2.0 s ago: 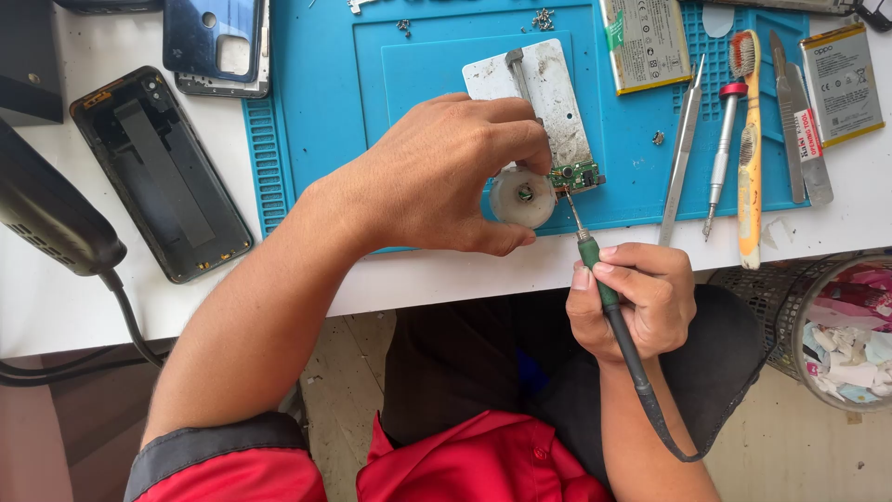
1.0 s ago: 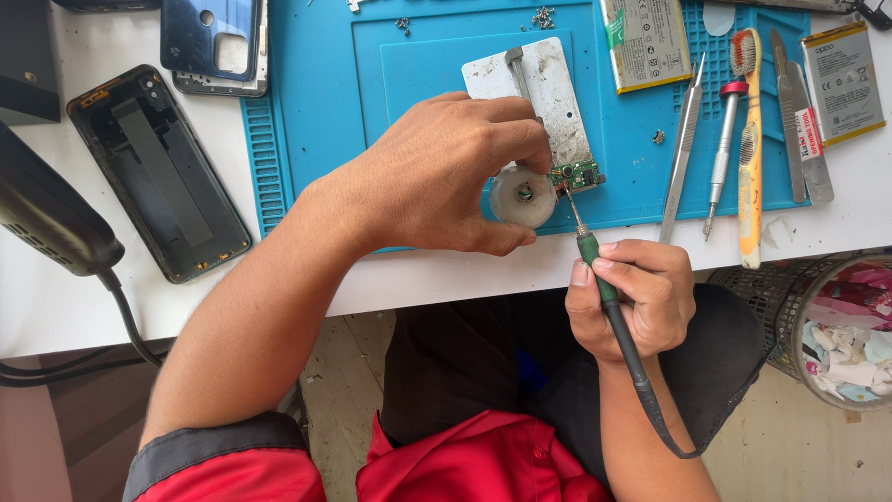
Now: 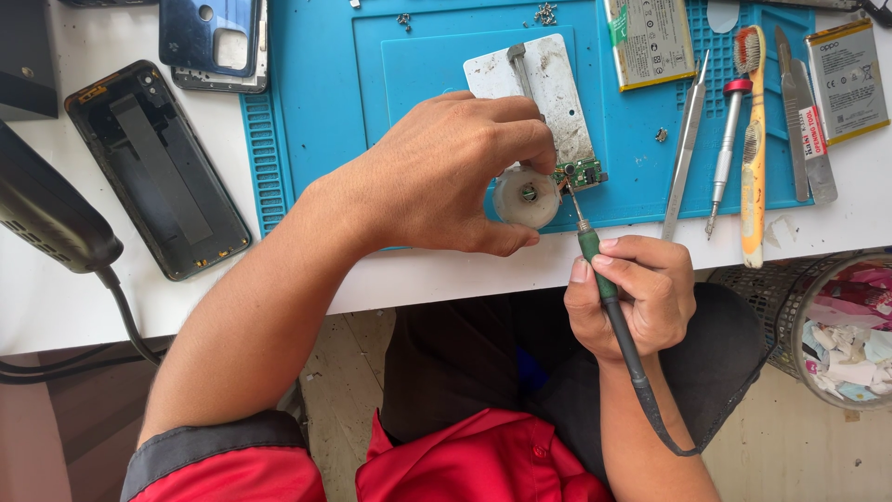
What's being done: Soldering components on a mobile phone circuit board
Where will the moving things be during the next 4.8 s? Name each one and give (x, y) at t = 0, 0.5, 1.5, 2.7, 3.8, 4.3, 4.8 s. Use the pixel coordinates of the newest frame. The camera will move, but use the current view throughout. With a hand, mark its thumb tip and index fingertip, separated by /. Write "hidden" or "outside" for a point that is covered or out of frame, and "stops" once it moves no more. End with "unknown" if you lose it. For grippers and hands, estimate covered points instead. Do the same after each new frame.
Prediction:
left hand: (521, 240)/(540, 178) (525, 246)/(547, 185) (526, 250)/(549, 189) (522, 250)/(547, 191) (523, 254)/(550, 192) stops

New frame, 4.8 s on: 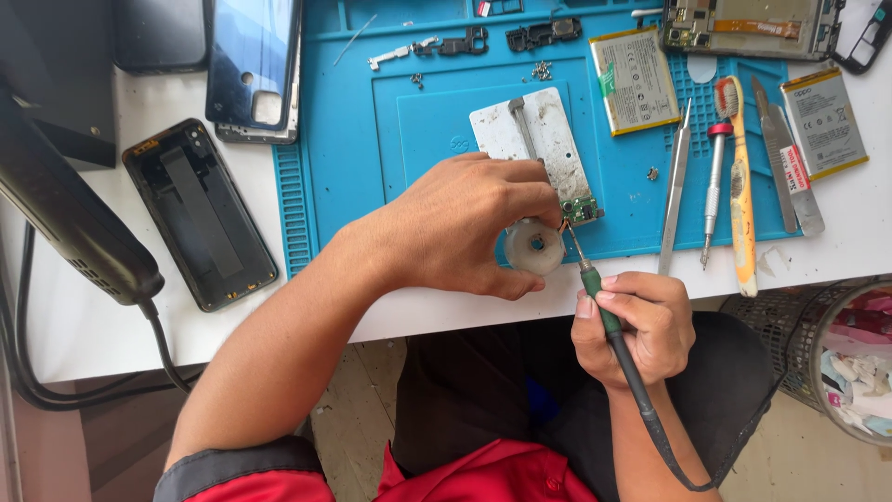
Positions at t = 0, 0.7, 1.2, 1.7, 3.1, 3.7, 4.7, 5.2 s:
left hand: (527, 287)/(552, 233) (529, 281)/(550, 228) (530, 282)/(551, 226) (529, 281)/(544, 225) (533, 279)/(547, 224) (529, 274)/(547, 220) stops

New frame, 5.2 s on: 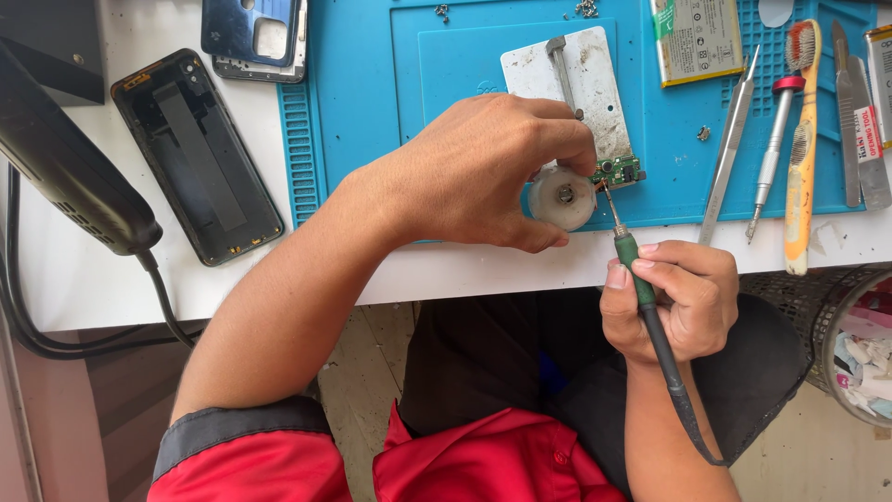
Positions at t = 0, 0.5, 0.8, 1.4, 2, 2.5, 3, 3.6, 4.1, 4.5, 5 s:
white solder wire spool: (562, 198) (565, 198) (566, 198) (566, 202) (565, 180) (562, 144) (565, 167) (562, 197) stops
left hand: (548, 244)/(577, 178) (554, 242)/(579, 177) (557, 241)/(581, 176) (558, 246)/(587, 187) (557, 226)/(582, 159) (572, 181)/(572, 113) (552, 215)/(590, 137) (541, 242)/(584, 183) stops
right hand: (623, 262)/(647, 269) (622, 260)/(645, 265) (620, 261)/(643, 265) (623, 262)/(645, 268) (622, 264)/(649, 273) (626, 264)/(650, 274) (628, 262)/(651, 272) (643, 272)/(658, 275) (634, 270)/(654, 273) stops

